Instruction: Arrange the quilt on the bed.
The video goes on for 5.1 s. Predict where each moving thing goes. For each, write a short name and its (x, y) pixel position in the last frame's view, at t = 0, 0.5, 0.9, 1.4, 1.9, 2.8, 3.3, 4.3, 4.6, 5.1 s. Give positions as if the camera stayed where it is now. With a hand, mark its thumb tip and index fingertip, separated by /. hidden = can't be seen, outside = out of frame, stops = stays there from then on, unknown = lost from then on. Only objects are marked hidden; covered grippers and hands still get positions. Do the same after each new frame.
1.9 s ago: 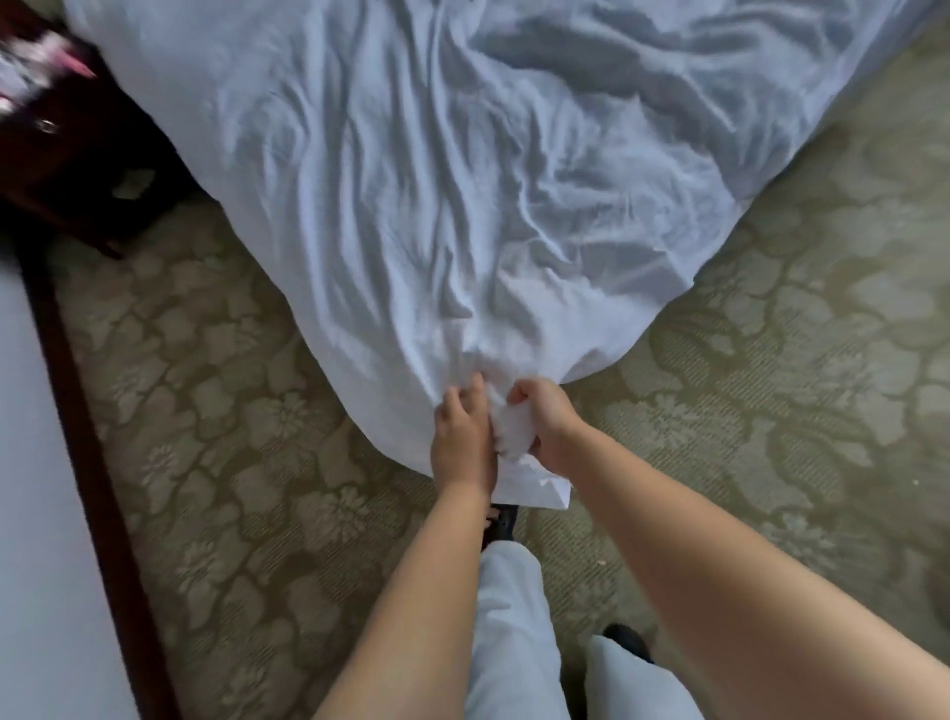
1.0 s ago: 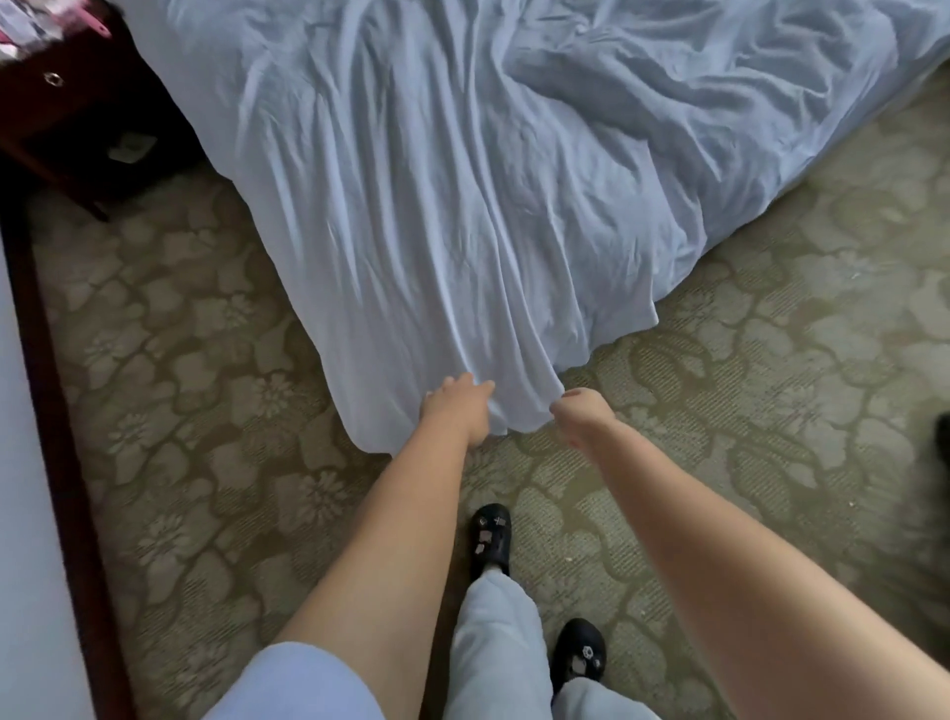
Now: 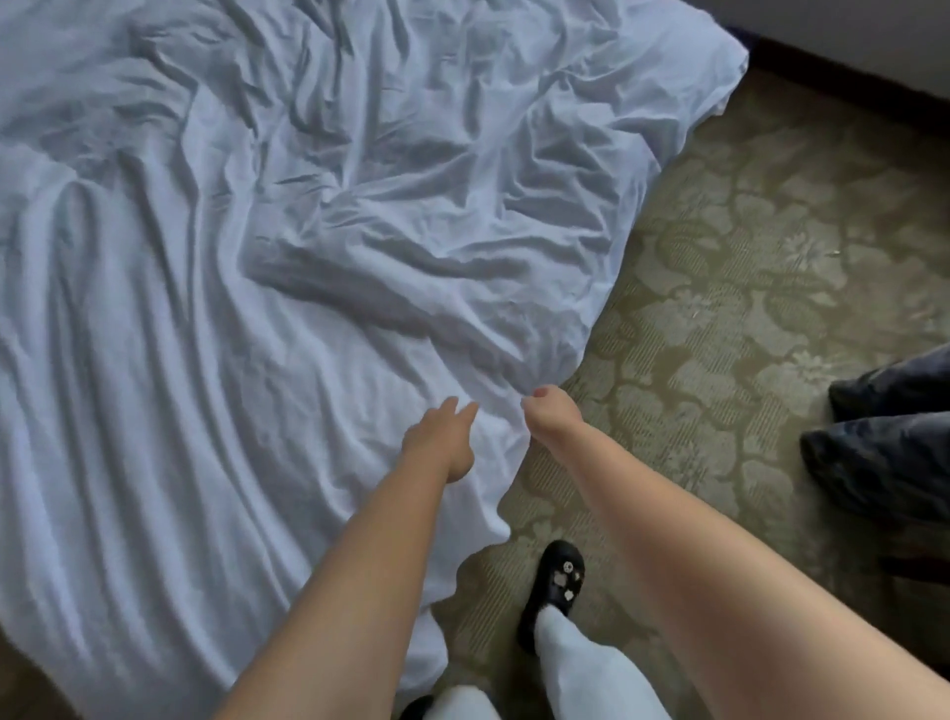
white quilt: (289, 252) (392, 191) (410, 163) (418, 208) (415, 216) (502, 33) (453, 110) (442, 119) (451, 125) (447, 87)
left hand: (458, 430)/(477, 384) (559, 318)/(523, 275) (584, 304)/(526, 262) (573, 314)/(558, 279) (594, 324)/(544, 286) (671, 153)/(652, 149) (605, 253)/(592, 255) (513, 186)/(532, 163) (511, 196)/(523, 171) (576, 216)/(563, 208)
right hand: (536, 400)/(540, 402) (568, 277)/(608, 283) (567, 209)/(581, 230) (612, 254)/(635, 270) (573, 249)/(595, 260) (737, 37)/(709, 74) (664, 194)/(660, 231) (599, 237)/(629, 243) (609, 233)/(617, 241) (598, 151)/(594, 157)

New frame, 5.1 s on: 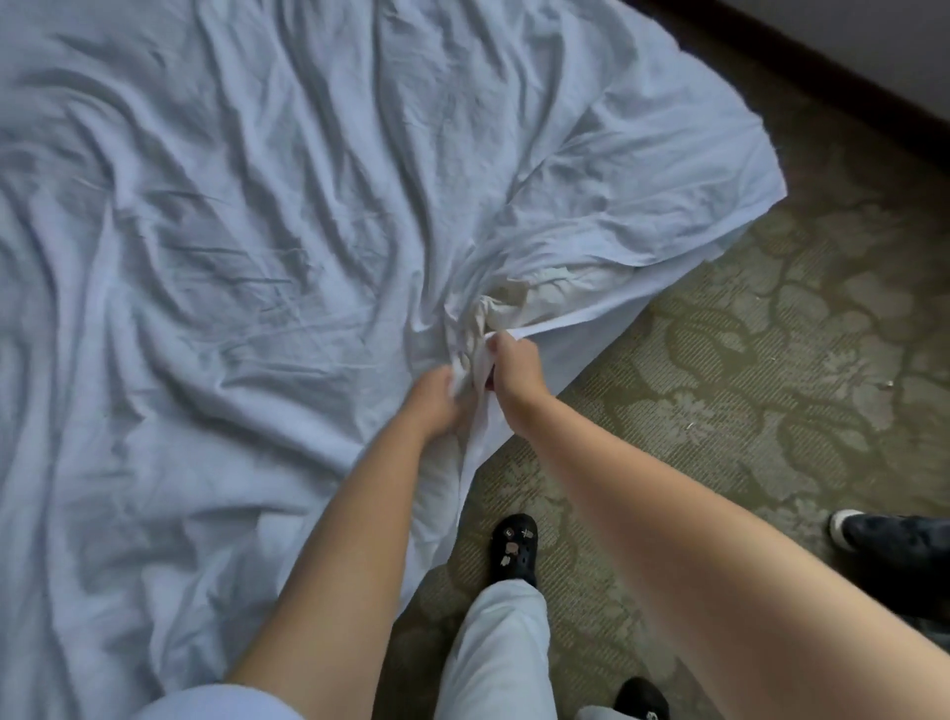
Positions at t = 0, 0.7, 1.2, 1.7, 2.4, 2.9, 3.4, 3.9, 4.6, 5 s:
white quilt: (297, 245) (167, 339) (200, 445) (250, 453) (293, 415) (312, 236) (312, 236) (312, 236) (558, 52) outside
left hand: (465, 401)/(464, 376) (500, 519)/(507, 490) (449, 586)/(426, 540) (496, 702)/(487, 642) (493, 658)/(503, 609) (560, 381)/(575, 343) (691, 210)/(697, 173) (781, 160)/(766, 108) (737, 105)/(724, 113) (834, 42)/(754, 56)
right hand: (491, 343)/(480, 354) (541, 423)/(591, 389) (655, 436)/(701, 377) (638, 481)/(682, 423) (639, 515)/(634, 503) (648, 351)/(640, 324) (751, 214)/(741, 219) (797, 163)/(795, 171) (752, 128)/(747, 134) (775, 19)/(775, 13)

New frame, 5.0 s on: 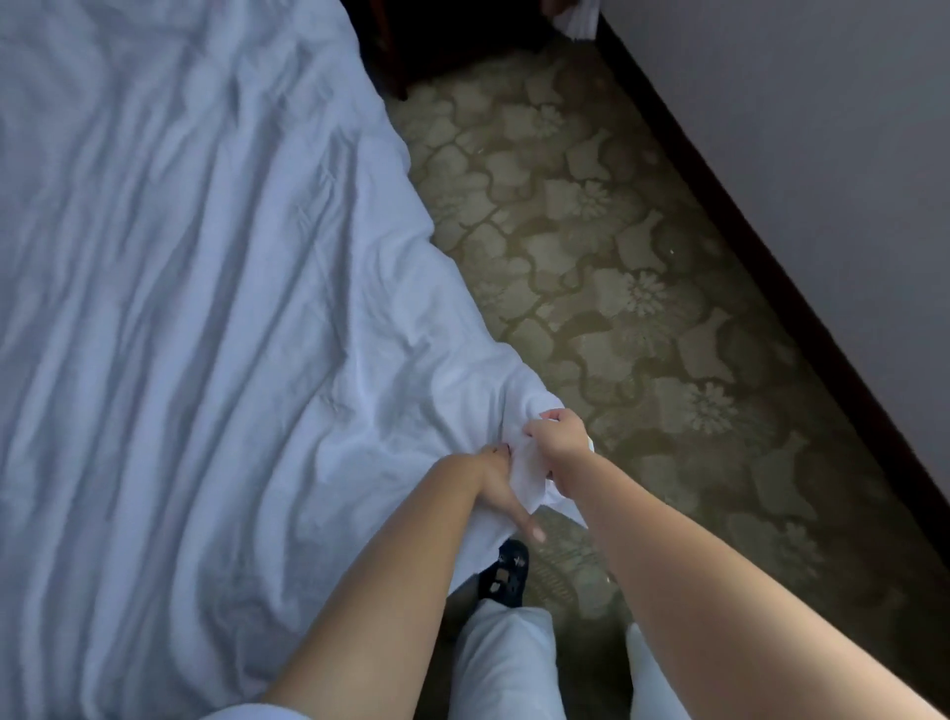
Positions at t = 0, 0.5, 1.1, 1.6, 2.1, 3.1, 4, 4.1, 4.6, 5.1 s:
white quilt: (200, 334) (190, 559) (180, 590) (191, 527) (126, 336) (126, 336) (126, 336) (126, 336) (137, 417) (54, 458)
left hand: (531, 530)/(506, 452) (579, 620)/(587, 620) (619, 644)/(588, 560) (510, 654)/(494, 608) (479, 605)/(481, 545) (233, 114)/(256, 116) (115, 505)/(110, 469) (126, 522)/(100, 500) (82, 621)/(72, 593) outside
right hand: (531, 430)/(532, 425) (618, 552)/(647, 586) (652, 572)/(678, 593) (652, 558)/(674, 582) (595, 512)/(577, 498) (390, 39)/(370, 55) (163, 427)/(168, 388) (182, 444)/(190, 398) (153, 533)/(165, 482) outside

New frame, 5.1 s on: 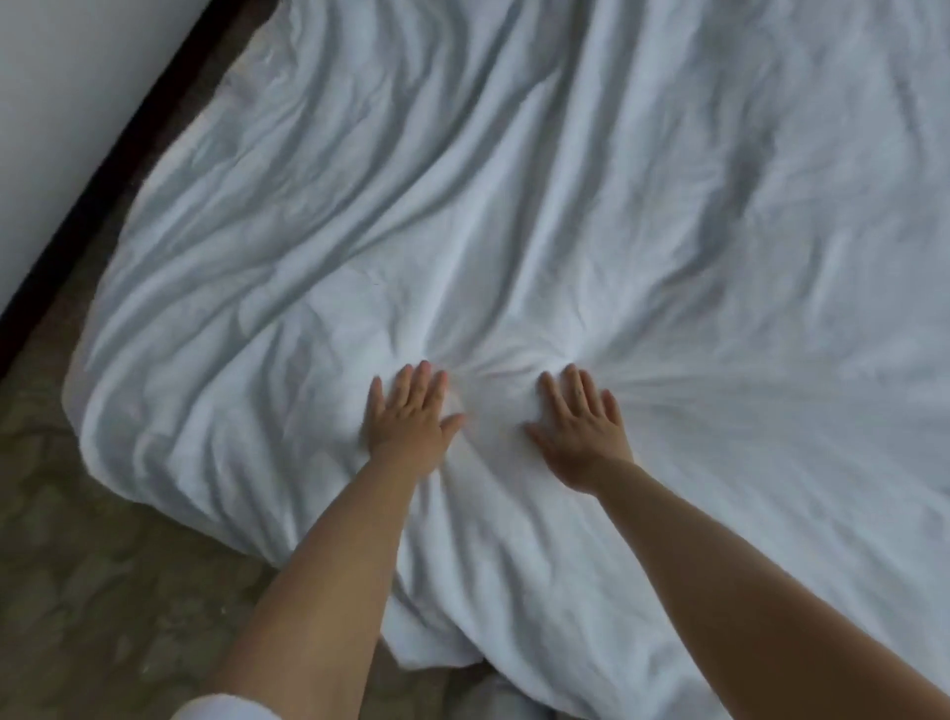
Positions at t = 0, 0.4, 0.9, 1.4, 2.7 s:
white quilt: (564, 297) (481, 287) (430, 227) (385, 215) (471, 48)
left hand: (449, 409)/(431, 365) (300, 368)/(267, 308) (213, 270)/(207, 196) (151, 214)/(184, 188) outside/(301, 17)
right hand: (517, 415)/(538, 363) (349, 353)/(378, 307) (260, 259)/(303, 228) (188, 213)/(226, 198) (238, 76)/(253, 95)

